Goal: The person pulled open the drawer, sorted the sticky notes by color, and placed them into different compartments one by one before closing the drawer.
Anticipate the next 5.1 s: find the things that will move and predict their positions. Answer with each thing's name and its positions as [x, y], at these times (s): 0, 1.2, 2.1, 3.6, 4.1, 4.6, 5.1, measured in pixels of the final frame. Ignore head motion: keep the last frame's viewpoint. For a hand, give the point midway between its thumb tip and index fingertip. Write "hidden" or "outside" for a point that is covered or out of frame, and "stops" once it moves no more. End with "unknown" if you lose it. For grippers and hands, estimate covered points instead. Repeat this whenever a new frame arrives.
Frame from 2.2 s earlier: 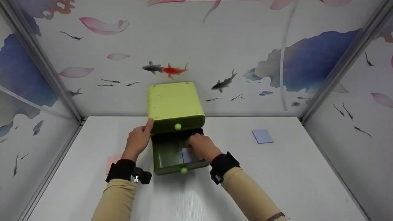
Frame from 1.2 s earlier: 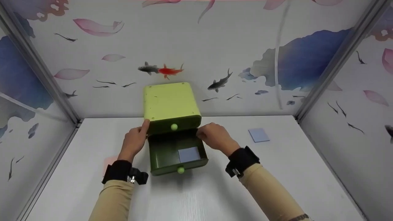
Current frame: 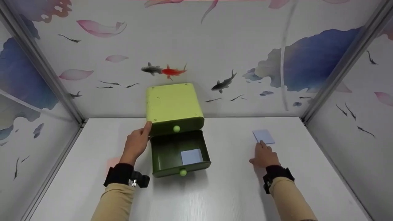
blue sticky note pad: [263, 136] [255, 145] [247, 155] [241, 158] [229, 144] [208, 138] [193, 149]
right hand: [256, 152] [251, 156] [251, 157] [244, 148] [232, 134] [210, 129] [193, 138]

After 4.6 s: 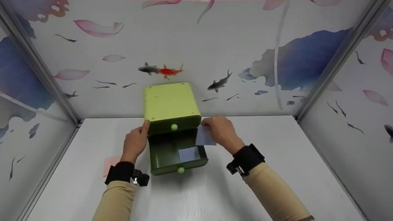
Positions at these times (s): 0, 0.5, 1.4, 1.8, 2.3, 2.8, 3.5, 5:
blue sticky note pad: [206, 136] [191, 147] [188, 154] [188, 154] [187, 155] [190, 153] [190, 153] hidden
green middle drawer with knob: [178, 157] [178, 157] [178, 157] [178, 157] [178, 157] [178, 157] [178, 157] [175, 139]
right hand: [207, 127] [191, 136] [190, 148] [191, 150] [192, 149] [196, 147] [190, 182] [177, 145]

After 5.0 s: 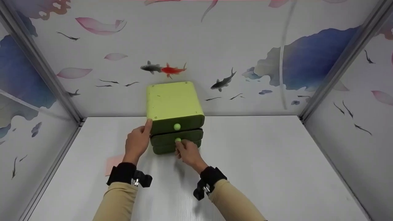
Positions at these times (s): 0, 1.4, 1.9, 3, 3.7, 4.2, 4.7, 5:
pink sticky note pad: [114, 165] [114, 165] [114, 165] [114, 165] [114, 165] [124, 162] [127, 166] [129, 169]
green bottom drawer with knob: [172, 149] [176, 148] [179, 150] [182, 160] stops
left hand: [155, 129] [156, 133] [157, 134] [157, 135] [144, 147] [127, 160] [128, 164] [131, 166]
right hand: [180, 145] [182, 153] [186, 157] [189, 174] [191, 178] [208, 178] stops

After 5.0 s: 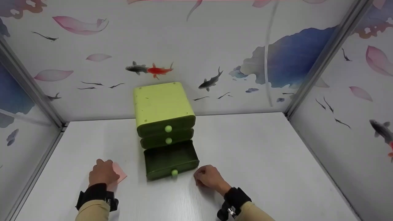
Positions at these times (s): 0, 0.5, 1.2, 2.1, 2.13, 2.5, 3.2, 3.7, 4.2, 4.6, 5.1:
pink sticky note pad: [117, 174] [124, 170] [150, 157] [166, 161] [166, 161] [166, 163] [161, 160] [161, 160] [161, 160] [161, 160] hidden
green bottom drawer with knob: [171, 162] [171, 162] [171, 162] [171, 162] [171, 162] [171, 162] [171, 162] [171, 161] [171, 158] [170, 153] [168, 150]
left hand: [118, 171] [130, 160] [153, 151] [167, 154] [167, 154] [167, 155] [139, 135] [142, 117] stops
right hand: [199, 177] [200, 177] [199, 177] [197, 178] [197, 178] [195, 178] [185, 178] [176, 178] [175, 169] [174, 160] [172, 155]

